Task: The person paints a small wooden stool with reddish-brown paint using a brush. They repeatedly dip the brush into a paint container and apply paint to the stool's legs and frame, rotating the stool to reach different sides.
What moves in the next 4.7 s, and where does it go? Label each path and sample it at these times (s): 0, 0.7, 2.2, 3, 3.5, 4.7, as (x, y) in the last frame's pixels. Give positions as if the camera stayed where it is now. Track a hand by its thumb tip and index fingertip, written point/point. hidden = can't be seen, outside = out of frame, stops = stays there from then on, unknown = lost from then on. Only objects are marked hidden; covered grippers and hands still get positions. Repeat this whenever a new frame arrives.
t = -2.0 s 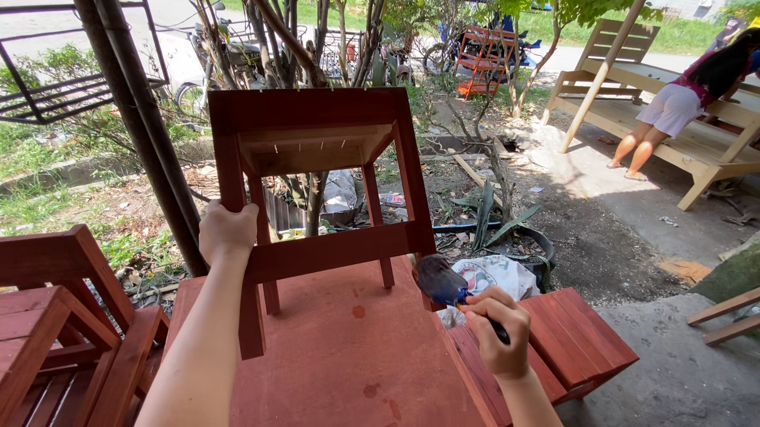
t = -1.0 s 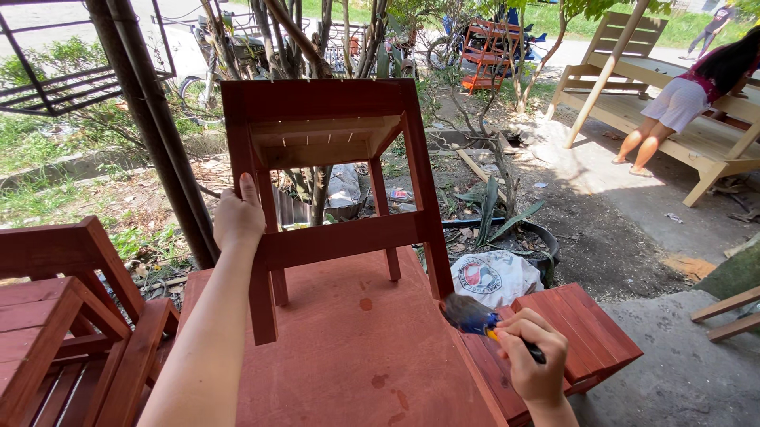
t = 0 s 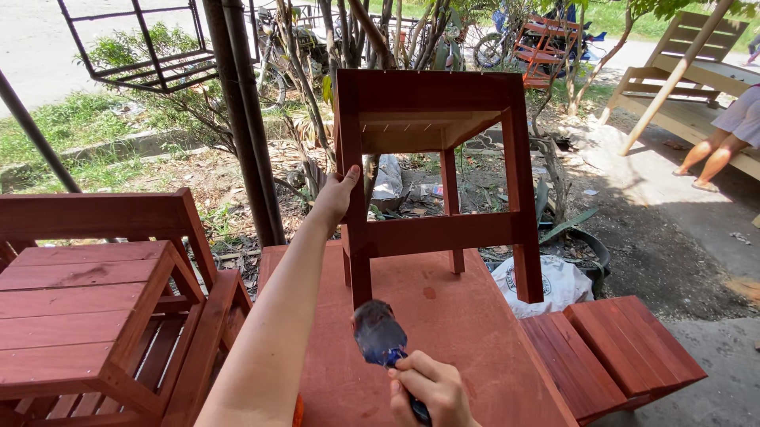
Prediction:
small reddish-brown wooden stool: (432, 178) (435, 180) (402, 166) (395, 162) (404, 165) (363, 182)
blue paintbrush with yellow and black handle: (393, 356) (389, 358) (460, 292) (465, 285) (480, 326) (357, 319)
left hand: (355, 163)/(351, 183) (356, 167)/(352, 183) (323, 149)/(319, 159) (316, 146)/(317, 158) (320, 148)/(318, 159) (262, 170)/(269, 181)
right hand: (398, 377)/(397, 376) (395, 385)/(395, 386) (429, 314)/(440, 319) (439, 308)/(451, 316) (494, 326)/(487, 341) (398, 306)/(395, 312)

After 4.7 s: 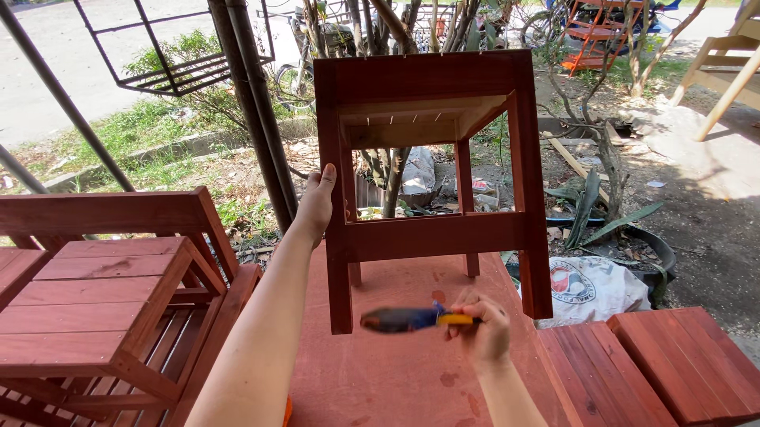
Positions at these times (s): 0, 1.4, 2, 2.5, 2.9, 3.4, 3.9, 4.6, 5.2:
small reddish-brown wooden stool: (430, 174) (426, 187) (433, 181) (439, 194) (444, 234) (451, 289) (451, 319) (465, 314) (465, 314)
blue paintbrush with yellow and black handle: (425, 318) (409, 348) (379, 375) (465, 380) (536, 335) (548, 426) outside (419, 407) (499, 407)
left hand: (330, 162)/(333, 174) (327, 175)/(333, 185) (337, 167)/(336, 177) (341, 178)/(331, 184) (329, 210)/(346, 226) (322, 325)/(331, 315) (322, 384)/(326, 357) (279, 368)/(285, 350) (285, 386)/(284, 369)
right hand: (469, 306)/(467, 312) (447, 341)/(443, 348) (399, 411)/(399, 401) (506, 396)/(500, 408) (703, 391)/(607, 365) outside/(610, 425) outside (434, 388)/(435, 388) (506, 388)/(512, 396)

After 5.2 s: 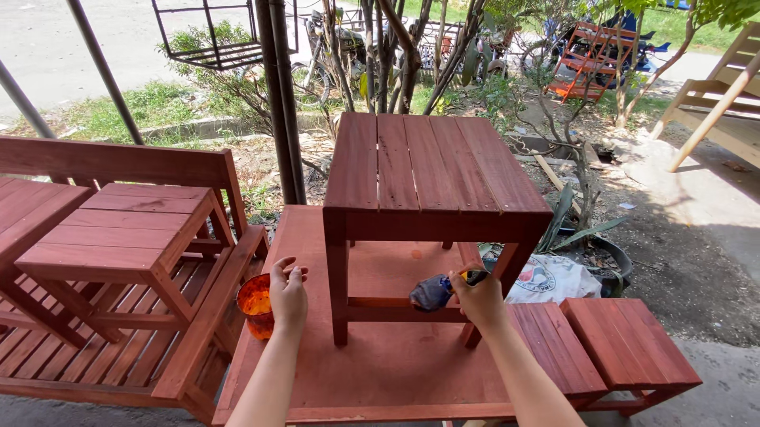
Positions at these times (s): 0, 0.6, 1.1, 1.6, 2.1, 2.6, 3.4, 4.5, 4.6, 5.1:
blue paintbrush with yellow and black handle: (446, 286) (448, 299) (421, 287) (443, 287) (363, 302) (398, 288) (469, 277) (415, 263) (402, 272) (412, 258)
left hand: (296, 267)/(295, 258) (323, 254)/(335, 240) (332, 252)/(337, 238) (334, 253)/(342, 240) (334, 252)/(343, 241) (336, 253)/(344, 242) (334, 251)/(341, 238) (325, 241)/(337, 240) (323, 241)/(334, 239) (318, 239)/(332, 238)
right hand: (452, 272)/(456, 280) (447, 299)/(450, 291) (422, 289)/(426, 278) (441, 289)/(447, 282) (360, 301)/(365, 297) (409, 274)/(409, 283) (467, 277)/(471, 269) (435, 265)/(433, 270) (419, 266)/(416, 275) (430, 256)/(429, 264)

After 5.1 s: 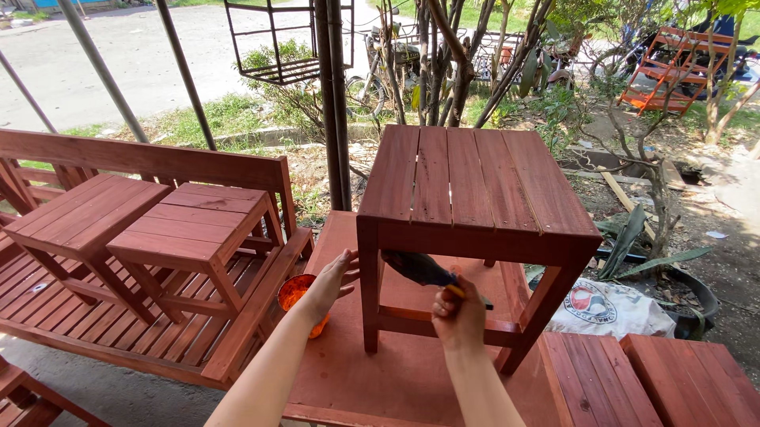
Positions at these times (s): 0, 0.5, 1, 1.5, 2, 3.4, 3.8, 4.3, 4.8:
blue paintbrush with yellow and black handle: (439, 278) (422, 303) (432, 288) (424, 292) (419, 298) (429, 308) (430, 315) (501, 285) (509, 312)
left hand: (345, 250)/(361, 250) (355, 258)/(365, 252) (357, 257)/(365, 250) (359, 257)/(367, 250) (360, 256)/(368, 250) (363, 253)/(373, 247) (379, 262)/(379, 249) (384, 264)/(383, 251) (382, 267)/(383, 253)
right hand: (460, 278)/(457, 286) (442, 301)/(438, 304) (443, 283)/(443, 292) (430, 290)/(428, 298) (425, 291)/(424, 301) (447, 309)/(442, 310) (420, 321)/(429, 319) (479, 303)/(478, 299) (477, 319)/(480, 322)

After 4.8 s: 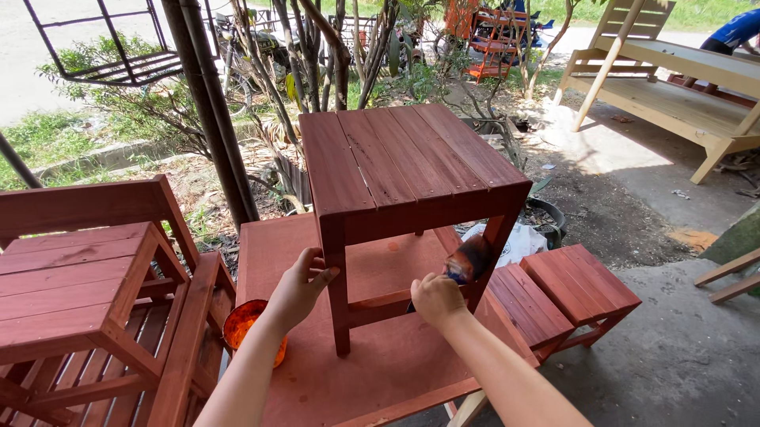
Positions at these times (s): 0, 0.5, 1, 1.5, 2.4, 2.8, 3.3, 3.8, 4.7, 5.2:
blue paintbrush with yellow and black handle: (452, 274) (449, 276) (428, 270) (444, 276) (465, 259) (458, 288) (461, 286) (377, 324) (474, 276) (365, 310)
left hand: (335, 269)/(329, 255) (335, 270)/(329, 255) (335, 269)/(327, 254) (335, 269)/(327, 255) (334, 270)/(327, 257) (334, 271)/(326, 257) (334, 271)/(326, 257) (333, 270)/(326, 256) (328, 274)/(322, 258) (312, 286)/(324, 262)
right hand: (427, 290)/(431, 291) (437, 278)/(446, 279) (424, 289)/(422, 271) (437, 290)/(440, 280) (451, 280)/(454, 277) (442, 313)/(443, 308) (451, 291)/(459, 289) (367, 325)/(377, 327) (465, 266)/(470, 274) (360, 307)/(364, 310)

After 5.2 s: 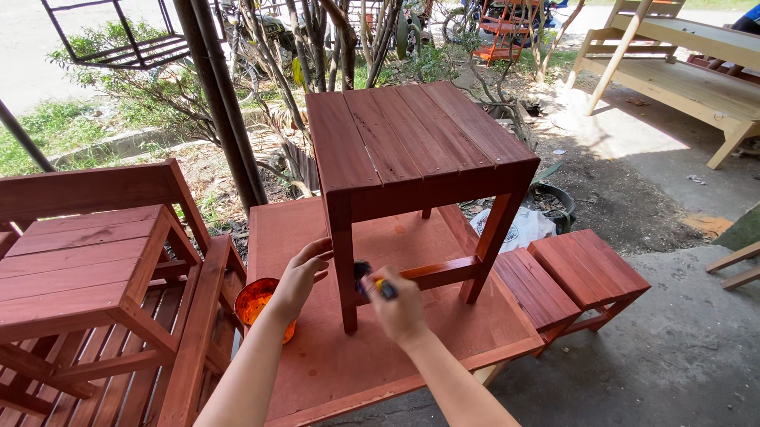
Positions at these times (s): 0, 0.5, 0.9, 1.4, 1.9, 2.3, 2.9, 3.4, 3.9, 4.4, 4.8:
small reddish-brown wooden stool: (416, 191) (416, 191) (416, 191) (416, 183) (401, 166) (400, 163) (405, 165) (403, 164) stops
blue paintbrush with yellow and black handle: (373, 282) (443, 263) (528, 295) (511, 292) (473, 234) (361, 257) (413, 245) (511, 234) (338, 279) (462, 238) (535, 237)
left hand: (322, 261)/(333, 239) (326, 261)/(329, 238) (328, 260)/(326, 247) (334, 245)/(335, 241) (326, 171)/(331, 180) (324, 162)/(331, 176) (325, 170)/(329, 181) (322, 169)/(326, 187) (321, 165)/(324, 177) (319, 167)/(323, 181) (318, 172)/(316, 177)
right hand: (367, 279)/(372, 283) (453, 250)/(453, 257) (536, 290)/(532, 298) (520, 297)/(518, 297) (468, 238)/(475, 235) (348, 268)/(353, 272) (424, 248)/(423, 247) (508, 237)/(513, 236) (338, 292)/(343, 286) (475, 241)/(472, 243) (542, 239)/(543, 240)

